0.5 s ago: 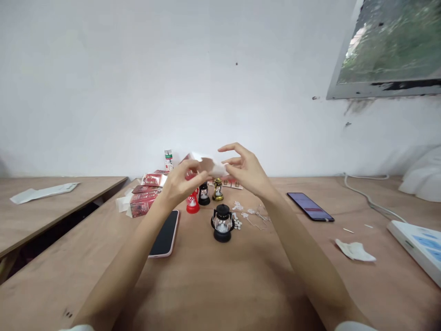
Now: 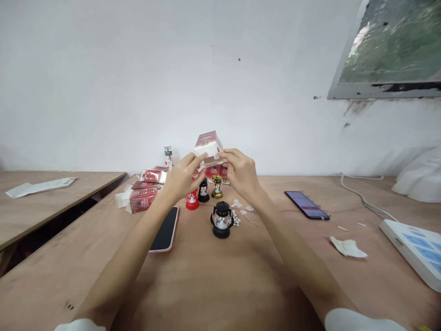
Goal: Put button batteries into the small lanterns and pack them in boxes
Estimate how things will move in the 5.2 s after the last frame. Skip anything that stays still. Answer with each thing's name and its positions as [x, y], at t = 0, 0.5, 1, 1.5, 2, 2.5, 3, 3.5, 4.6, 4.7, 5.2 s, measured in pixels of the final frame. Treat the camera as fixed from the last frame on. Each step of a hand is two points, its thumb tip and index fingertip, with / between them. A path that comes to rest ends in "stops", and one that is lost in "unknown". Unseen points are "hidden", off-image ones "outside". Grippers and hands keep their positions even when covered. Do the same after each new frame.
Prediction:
red cardboard lantern box: [209, 149] [210, 173] [205, 165] [204, 176] [204, 177] [205, 158] [191, 164] [199, 184] [212, 192] stops
round black lantern: [222, 220] [222, 220] [222, 220] [222, 220] [222, 220] [222, 220] [222, 220] [218, 207] hidden hidden hidden
left hand: [203, 169]/[209, 159] [213, 187]/[215, 167] [206, 175]/[203, 160] [209, 180]/[207, 166] [212, 182]/[207, 167] [206, 162]/[194, 143] [195, 167]/[174, 145] [206, 192]/[200, 164] [218, 193]/[219, 164] [219, 192]/[223, 168] [215, 188]/[222, 160]
right hand: [229, 162]/[212, 158] [219, 167]/[207, 166] [223, 154]/[216, 153] [213, 167]/[215, 166] [206, 170]/[210, 157] [199, 188]/[197, 165] [225, 228]/[211, 200] [221, 226]/[213, 194] [219, 177]/[219, 178] [223, 173]/[221, 179] [213, 166]/[216, 143]

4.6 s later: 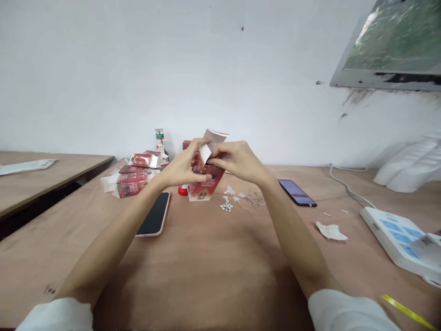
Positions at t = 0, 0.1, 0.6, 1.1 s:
left hand: [211, 178]/[214, 147] [212, 177]/[217, 151] [208, 172]/[217, 142] [211, 172]/[212, 157]
right hand: [212, 161]/[212, 162] [217, 156]/[214, 163] [207, 148]/[210, 124] [212, 146]/[194, 143]

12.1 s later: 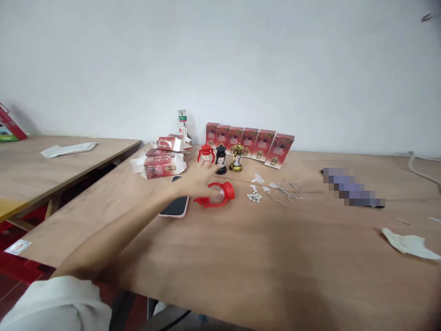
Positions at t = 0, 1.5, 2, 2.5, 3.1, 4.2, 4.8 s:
round red lantern: [216, 195] [216, 198] [216, 198] [220, 194] [225, 194] [222, 201] [238, 199]

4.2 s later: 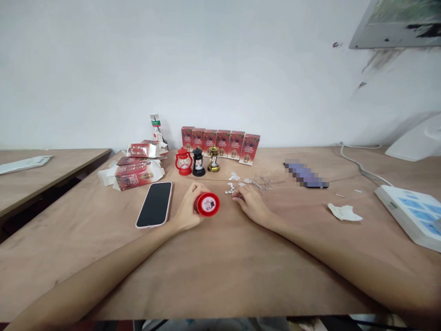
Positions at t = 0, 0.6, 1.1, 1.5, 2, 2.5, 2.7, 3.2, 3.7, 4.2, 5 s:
round red lantern: [206, 204] [221, 200] [224, 203] [209, 192] [212, 194] [215, 197] [214, 197] [218, 199] [219, 202] [212, 192] [214, 194]
silver button battery: hidden [232, 211] [232, 200] hidden hidden hidden hidden hidden hidden hidden hidden
left hand: [213, 209]/[211, 198] [232, 208]/[220, 194] [230, 210]/[223, 196] [219, 198]/[207, 183] [220, 201]/[211, 185] [220, 203]/[214, 187] [220, 203]/[214, 187] [220, 204]/[216, 189] [222, 207]/[219, 191] [220, 197]/[217, 178] [219, 200]/[217, 185]
right hand: [235, 197]/[235, 199] [235, 210]/[244, 210] [238, 203]/[240, 203] [235, 194]/[234, 192] [234, 195]/[231, 195] [235, 196]/[232, 196] [235, 196]/[233, 197] [234, 201]/[236, 204] [230, 203]/[231, 205] [234, 194]/[232, 191] [234, 196]/[231, 196]

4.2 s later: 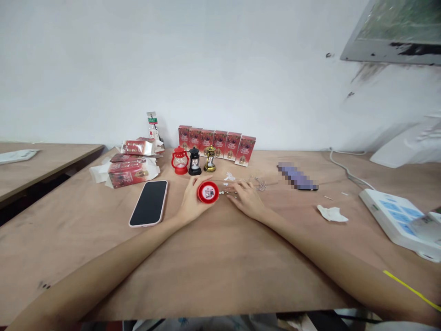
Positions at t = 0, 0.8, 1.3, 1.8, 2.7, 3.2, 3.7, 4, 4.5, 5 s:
round red lantern: [207, 192] [209, 194] [214, 200] [214, 200] [208, 193] [208, 193] [209, 195] [215, 202] stops
small white battery cover: hidden hidden hidden hidden hidden hidden [234, 187] [222, 202] [221, 204] [218, 202]
left hand: [215, 197]/[213, 178] [214, 200]/[213, 185] [216, 204]/[215, 191] [216, 205]/[214, 191] [212, 199]/[208, 188] [212, 199]/[209, 188] [213, 201]/[211, 188] [217, 206]/[215, 194] stops
right hand: [229, 195]/[227, 191] [229, 196]/[226, 196] [227, 201]/[229, 201] [223, 205]/[217, 202] [241, 186]/[238, 181] [235, 186]/[235, 186] [238, 193]/[234, 192] [228, 209]/[223, 209] [226, 212]/[222, 213] [223, 211]/[217, 210]

